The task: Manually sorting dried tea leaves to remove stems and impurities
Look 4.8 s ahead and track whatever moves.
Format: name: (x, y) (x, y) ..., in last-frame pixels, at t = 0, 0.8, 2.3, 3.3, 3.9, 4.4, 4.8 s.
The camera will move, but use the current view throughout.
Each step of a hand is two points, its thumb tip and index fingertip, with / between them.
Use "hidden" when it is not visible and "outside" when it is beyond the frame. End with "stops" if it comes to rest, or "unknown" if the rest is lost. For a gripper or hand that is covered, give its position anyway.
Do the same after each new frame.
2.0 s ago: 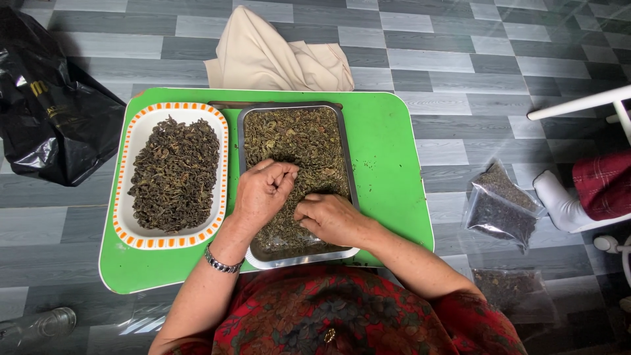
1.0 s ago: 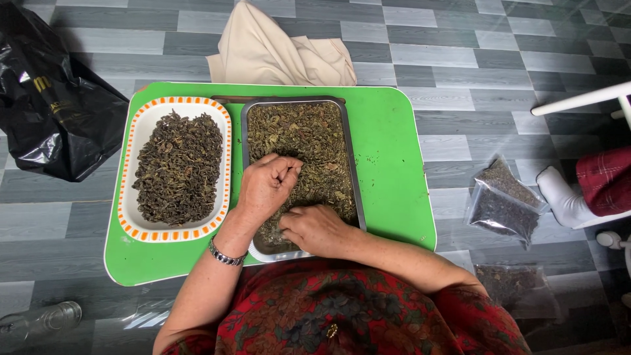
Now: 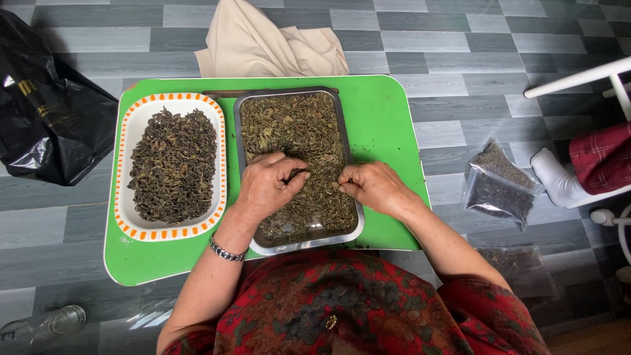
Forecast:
left hand: (305, 173)/(305, 166) (307, 182)/(313, 176) (297, 184)/(309, 179) (298, 178)/(305, 175) (299, 172)/(304, 163) (298, 171)/(301, 163) (325, 215)/(331, 205)
right hand: (344, 188)/(341, 186) (329, 189)/(326, 192) (323, 202)/(321, 201) (332, 188)/(323, 190) (345, 190)/(342, 190) (346, 170)/(360, 170) (342, 179)/(356, 190)

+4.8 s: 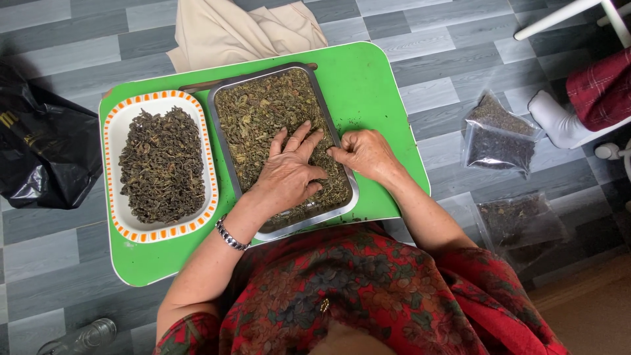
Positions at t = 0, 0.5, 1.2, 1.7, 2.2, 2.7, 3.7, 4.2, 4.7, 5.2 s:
left hand: (318, 189)/(322, 178) (302, 175)/(307, 170) (300, 168)/(307, 161) (301, 167)/(306, 160) (304, 168)/(307, 160) (304, 168)/(308, 160) (305, 167)/(308, 161) (304, 168)/(308, 161) (307, 168)/(312, 161) (323, 175)/(339, 160)
right hand: (330, 150)/(346, 159) (340, 171)/(352, 166) (313, 187)/(307, 184) (316, 182)/(305, 185) (338, 159)/(325, 160) (328, 187)/(321, 189) (325, 175)/(321, 174) (342, 155)/(333, 169) (350, 127)/(346, 139) (341, 113)/(336, 123)

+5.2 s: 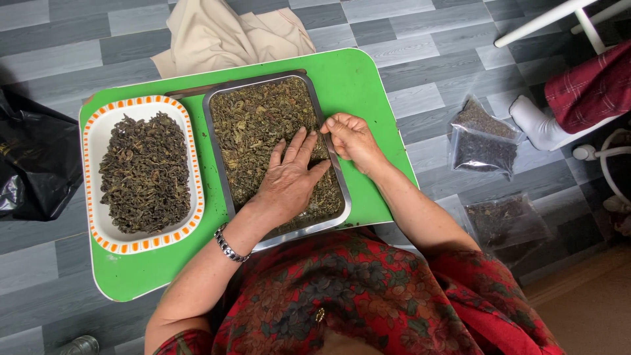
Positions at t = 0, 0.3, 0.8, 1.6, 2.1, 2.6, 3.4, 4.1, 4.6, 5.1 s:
left hand: (311, 181)/(327, 166) (308, 175)/(318, 172) (318, 179)/(323, 180) (304, 190)/(305, 193) (315, 193)/(314, 195) (294, 182)/(299, 179) (271, 183)/(275, 171) stops
right hand: (329, 119)/(324, 129) (327, 120)/(323, 129) (325, 122)/(323, 131) (324, 123)/(322, 132) (324, 124)/(322, 132) (323, 123)/(322, 132) (307, 185)/(301, 181) (308, 183)/(304, 183) (307, 177)/(301, 183) (313, 176)/(309, 172)

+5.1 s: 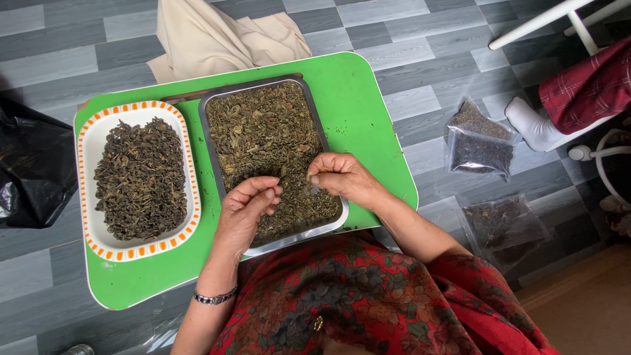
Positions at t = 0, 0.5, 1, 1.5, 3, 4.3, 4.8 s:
left hand: (273, 192)/(276, 180) (284, 196)/(288, 186) (316, 214)/(319, 206) (304, 214)/(307, 208) (261, 192)/(257, 188) (261, 192)/(262, 179) (292, 203)/(294, 197)
right hand: (313, 181)/(309, 177) (319, 165)/(316, 172) (319, 169)/(313, 167) (318, 171)/(311, 171) (295, 207)/(301, 207) (306, 175)/(304, 183) (311, 178)/(303, 176)

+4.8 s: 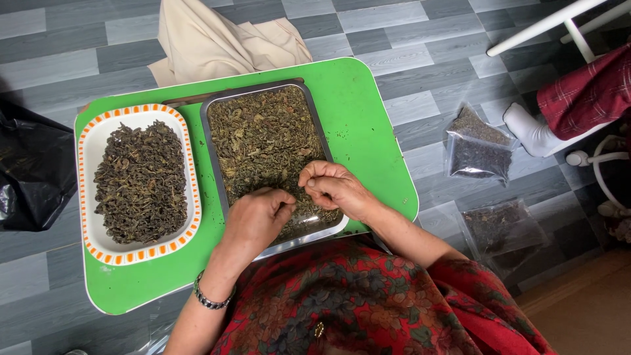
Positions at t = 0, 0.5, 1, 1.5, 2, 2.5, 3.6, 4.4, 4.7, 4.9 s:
left hand: (292, 208)/(294, 202) (283, 217)/(286, 211) (281, 201)/(285, 200) (279, 201)/(282, 201) (254, 187)/(262, 195) (246, 195)/(250, 193) (259, 198)/(264, 194) (295, 205)/(309, 196) (317, 216)/(318, 214) (324, 211)/(318, 216)
right hand: (311, 184)/(303, 182) (297, 185)/(295, 194) (298, 187)/(297, 198) (293, 190)/(295, 200) (293, 198)/(291, 202) (302, 210)/(300, 205) (306, 191)/(304, 190) (316, 180)/(314, 173) (314, 178)/(310, 175) (315, 173)/(312, 173)

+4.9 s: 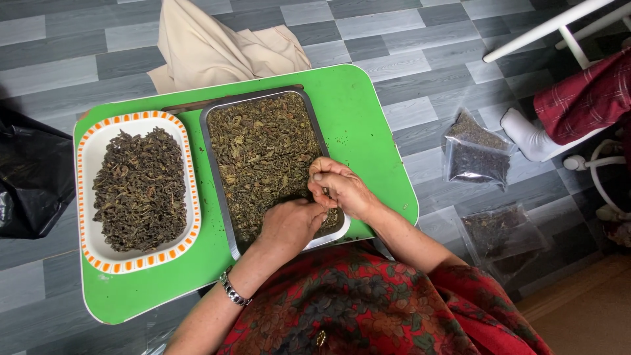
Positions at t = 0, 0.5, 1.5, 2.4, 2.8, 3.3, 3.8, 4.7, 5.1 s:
left hand: (324, 216)/(318, 222) (326, 213)/(316, 219) (323, 216)/(315, 217) (283, 201)/(285, 202) (297, 204)/(304, 209) (318, 220)/(314, 216) (317, 216)/(310, 216) (282, 197)/(289, 205) (259, 199)/(254, 196)
right hand: (315, 179)/(312, 179) (319, 176)/(315, 175) (319, 171)/(316, 175) (318, 180)/(310, 181) (321, 168)/(312, 184) (317, 166)/(317, 188) (316, 166)/(316, 188) (314, 166)/(317, 190) (299, 187)/(299, 203)

